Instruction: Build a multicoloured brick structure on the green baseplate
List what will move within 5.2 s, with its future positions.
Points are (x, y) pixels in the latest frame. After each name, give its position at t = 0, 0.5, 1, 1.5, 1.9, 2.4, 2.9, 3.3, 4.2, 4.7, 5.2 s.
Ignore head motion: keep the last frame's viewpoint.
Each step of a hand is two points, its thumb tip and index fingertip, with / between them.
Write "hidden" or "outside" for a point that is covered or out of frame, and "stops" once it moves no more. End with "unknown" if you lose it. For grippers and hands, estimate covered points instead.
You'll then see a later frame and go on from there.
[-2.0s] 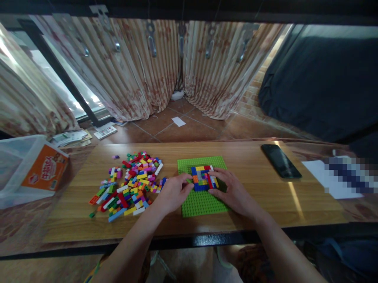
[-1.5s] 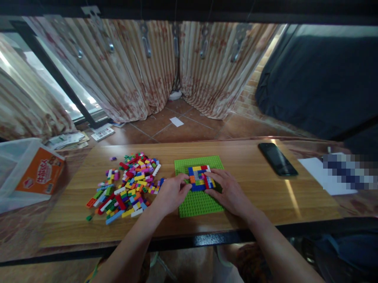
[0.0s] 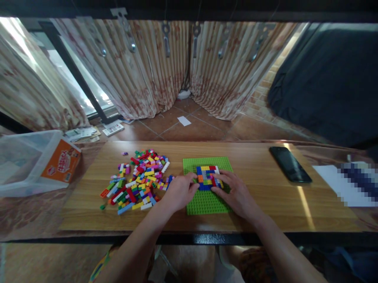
clump of multicoloured bricks: hidden hidden hidden hidden (150, 169) (169, 168) (194, 175) (192, 178) (191, 179) (153, 163) (141, 170)
pink brick: hidden hidden hidden hidden hidden (174, 164) (202, 172) (197, 174) (206, 178) (191, 173) (171, 170)
left hand: (198, 185)/(199, 181) (171, 169)/(174, 167) (144, 182)/(153, 178) (145, 174)/(148, 171) (150, 173)/(151, 170) (167, 168)/(171, 167) (190, 172)/(192, 172) (196, 179)/(195, 177) (194, 180)/(196, 177) (158, 169)/(160, 170) (142, 174)/(147, 169)
right hand: (214, 187)/(212, 176) (219, 180)/(217, 172) (218, 177)/(217, 174) (219, 178)/(217, 176) (219, 177)/(217, 176) (218, 175)/(215, 171) (199, 178)/(198, 173) (199, 177)/(196, 175) (194, 179)/(194, 176) (177, 171)/(180, 170) (167, 175)/(166, 168)

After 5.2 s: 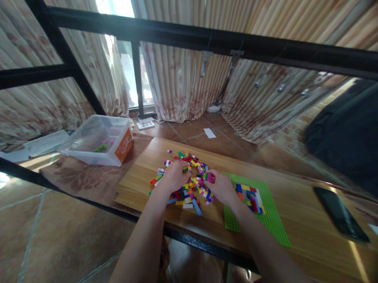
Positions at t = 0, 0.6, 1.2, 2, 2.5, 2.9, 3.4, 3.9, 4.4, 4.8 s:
pink brick: (211, 178) (198, 180) hidden hidden hidden hidden hidden hidden hidden hidden
small yellow brick: hidden hidden hidden (212, 176) (213, 176) (204, 177) (252, 194) (252, 200) stops
left hand: (188, 173)/(191, 170) (185, 172)/(190, 169) (185, 169)/(191, 167) (214, 176)/(211, 184) (200, 174)/(199, 182) (196, 173)/(195, 180) (209, 177)/(209, 181) (236, 199)/(238, 202) (236, 200)/(238, 200) (236, 199)/(238, 198)
right hand: (207, 181)/(205, 175) (192, 182)/(192, 183) (189, 184)/(188, 183) (211, 176)/(211, 180) (211, 177)/(211, 181) (203, 178)/(203, 180) (254, 194)/(250, 189) (257, 202)/(255, 200) stops

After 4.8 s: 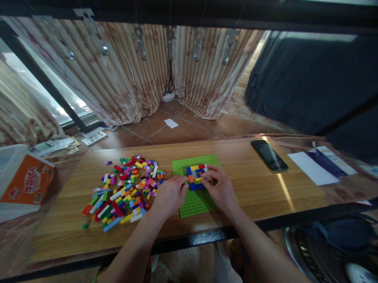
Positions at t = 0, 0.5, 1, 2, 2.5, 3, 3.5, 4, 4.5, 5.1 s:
left hand: (186, 186)/(189, 183) (187, 185)/(190, 183) (190, 186)/(196, 182) (196, 181)/(197, 181) (194, 181)/(194, 181) (192, 182)/(193, 181) (193, 180)/(193, 180) (191, 181)/(193, 180) (189, 177)/(193, 179) (189, 176)/(193, 179)

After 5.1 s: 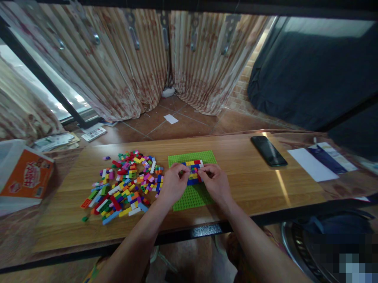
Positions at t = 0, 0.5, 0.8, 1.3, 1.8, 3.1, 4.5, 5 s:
long light blue brick: (143, 208) (143, 208) (143, 208) (143, 208) (143, 212) (196, 176) stops
left hand: (187, 172)/(191, 174) (155, 163)/(160, 165) (147, 165)/(152, 166) (145, 178)/(148, 179) (147, 170)/(150, 174) (190, 179)/(191, 181) (189, 175)/(191, 178) (189, 176)/(191, 178)
right hand: (201, 171)/(199, 173) (207, 168)/(205, 170) (197, 178)/(199, 171) (204, 175)/(206, 169) (146, 222)/(143, 211) (203, 172)/(200, 173) (206, 171)/(208, 165) (206, 171)/(207, 165)

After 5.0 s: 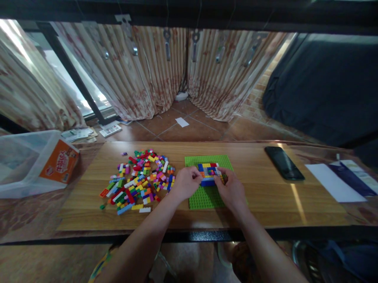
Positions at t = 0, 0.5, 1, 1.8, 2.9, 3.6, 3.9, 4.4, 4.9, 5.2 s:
white brick: (145, 210) (145, 210) (145, 210) (145, 210) (145, 210) (142, 212) (146, 210) (192, 181) (202, 184) (221, 176)
long yellow brick: (137, 207) (137, 207) (137, 207) (137, 207) (137, 207) (137, 207) (137, 207) (186, 177) (199, 179) (197, 176)
left hand: (199, 178)/(201, 181) (199, 178)/(201, 179) (199, 177)/(201, 180) (199, 178)/(201, 181) (149, 172)/(154, 172) (150, 162)/(153, 163) (152, 162)/(156, 163) (182, 172)/(185, 173) (199, 180)/(198, 183) (196, 177)/(196, 179)
right hand: (216, 175)/(218, 169) (217, 176)/(217, 169) (216, 177)/(218, 169) (215, 177)/(217, 168) (226, 173)/(226, 169) (145, 215)/(143, 213) (148, 210)/(148, 212) (195, 185)/(192, 180) (205, 185)/(200, 184) (224, 179)/(221, 177)

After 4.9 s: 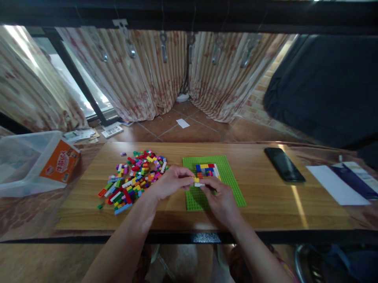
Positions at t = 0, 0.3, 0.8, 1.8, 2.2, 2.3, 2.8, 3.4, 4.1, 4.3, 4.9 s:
white brick: (199, 185) (219, 177) (208, 183) stops
long yellow brick: (197, 180) (195, 177) (195, 181) (205, 187) (208, 185) stops
left hand: (196, 181)/(196, 184) (194, 178)/(193, 181) (194, 183)/(193, 185) (201, 188)/(204, 189) (205, 188)/(204, 191) (205, 188)/(203, 189) (205, 185)/(203, 189) (204, 184)/(205, 186) (203, 184)/(206, 187) (197, 178)/(199, 180) (203, 181)/(202, 182)
right hand: (203, 186)/(198, 185) (222, 180)/(219, 179) (211, 182)/(208, 181) (220, 176)/(220, 176) (219, 177)/(218, 176) (219, 177)/(218, 176) (214, 181)/(216, 176) stops

